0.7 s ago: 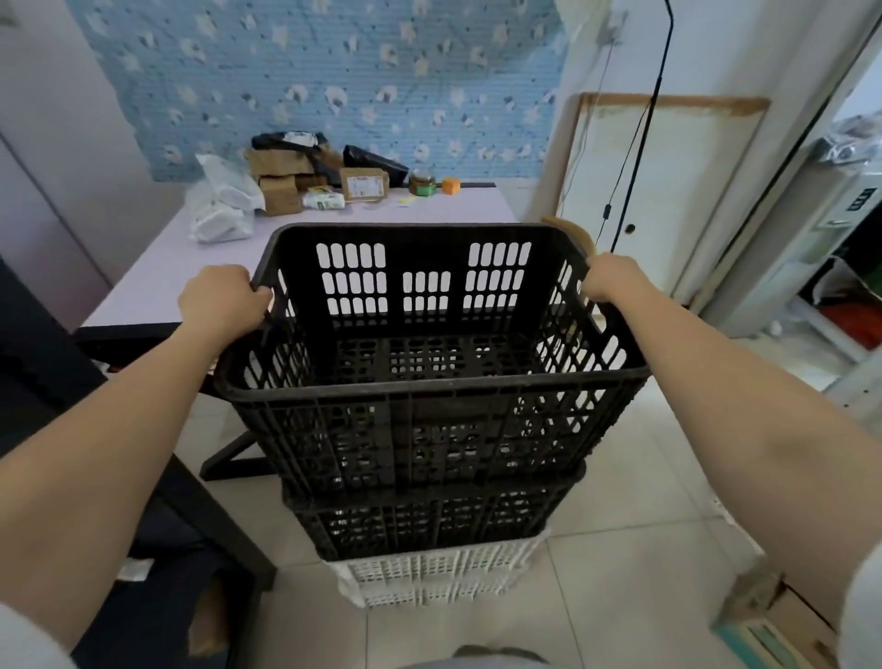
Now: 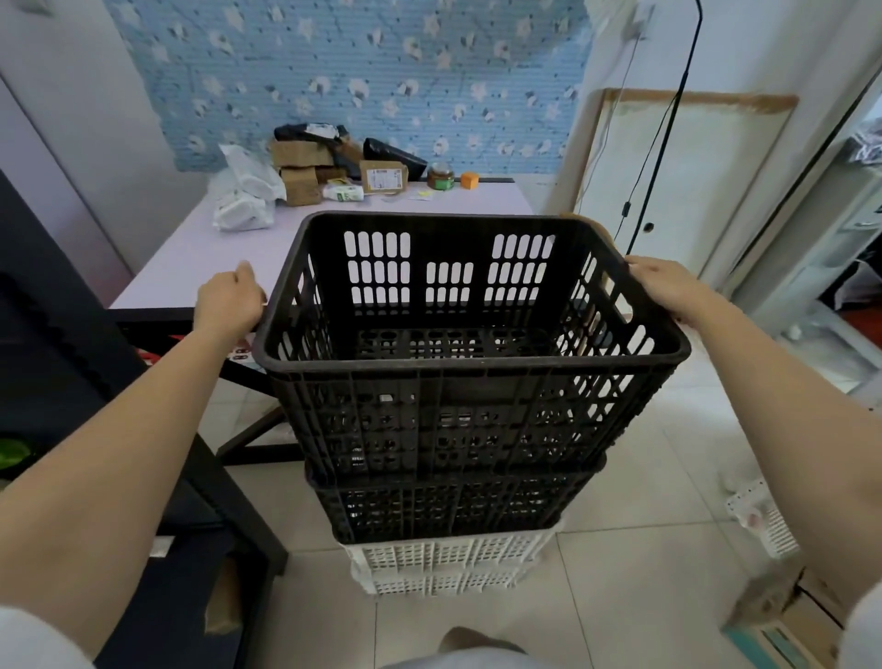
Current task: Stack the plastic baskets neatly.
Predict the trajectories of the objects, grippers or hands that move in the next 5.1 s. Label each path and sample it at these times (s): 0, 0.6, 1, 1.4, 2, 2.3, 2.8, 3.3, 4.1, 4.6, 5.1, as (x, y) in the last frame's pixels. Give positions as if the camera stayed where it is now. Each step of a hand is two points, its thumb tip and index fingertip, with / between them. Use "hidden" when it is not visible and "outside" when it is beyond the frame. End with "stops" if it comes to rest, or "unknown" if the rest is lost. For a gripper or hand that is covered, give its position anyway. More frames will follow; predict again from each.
left hand: (240, 266)/(254, 302) (358, 486)/(322, 443) (361, 482)/(324, 446) (353, 513)/(310, 455) (364, 563)/(335, 543) (377, 550)/(339, 526) (385, 550)/(346, 529) (390, 548)/(347, 524) (383, 542)/(341, 521) (384, 538)/(345, 519) (377, 591)/(340, 563)
right hand: (636, 266)/(617, 262) (575, 464)/(595, 444) (575, 460)/(594, 438) (571, 472)/(595, 436) (538, 536)/(556, 510) (535, 523)/(553, 505) (539, 517)/(552, 506) (538, 517)/(552, 518) (540, 517)/(553, 522) (542, 521)/(554, 524) (537, 572)/(553, 558)

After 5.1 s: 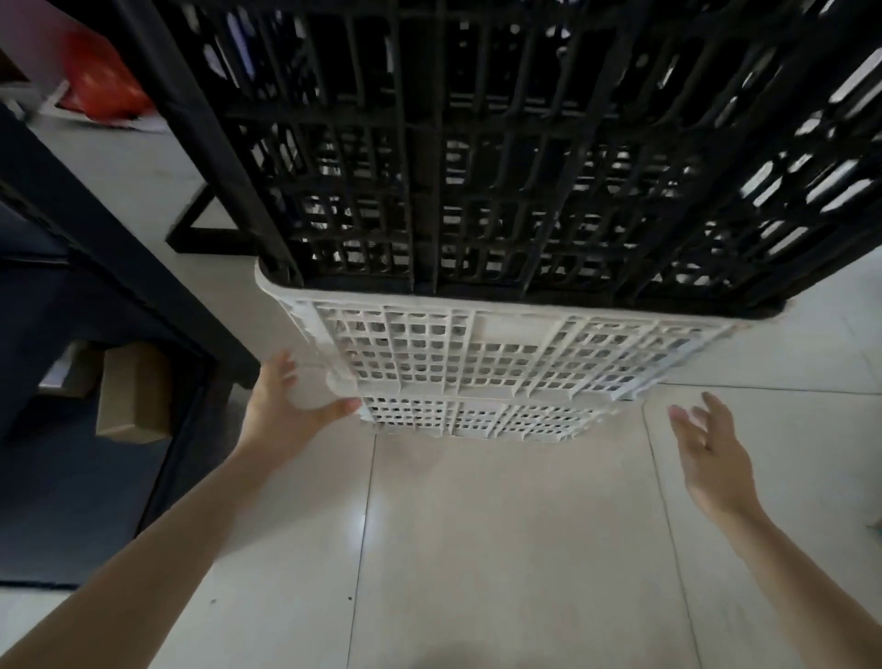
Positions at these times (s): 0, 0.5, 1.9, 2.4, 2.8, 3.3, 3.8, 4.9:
black plastic basket: (510, 152) (510, 152) (510, 152) (510, 152) (510, 152) (542, 228) (531, 223) (520, 136)
white plastic basket: (496, 348) (496, 348) (496, 348) (496, 348) (496, 348) (503, 355) (497, 344) (496, 264)
white plastic basket: (482, 418) (482, 418) (482, 418) (482, 418) (482, 418) (479, 417) (474, 411) (479, 352)
left hand: (356, 402)/(294, 352) (386, 399)/(352, 367) (384, 398)/(341, 360) (341, 365)/(296, 304) unknown
right hand: (674, 408)/(701, 390) (627, 387)/(629, 386) (591, 416)/(633, 388) (725, 547)/(740, 447) unknown

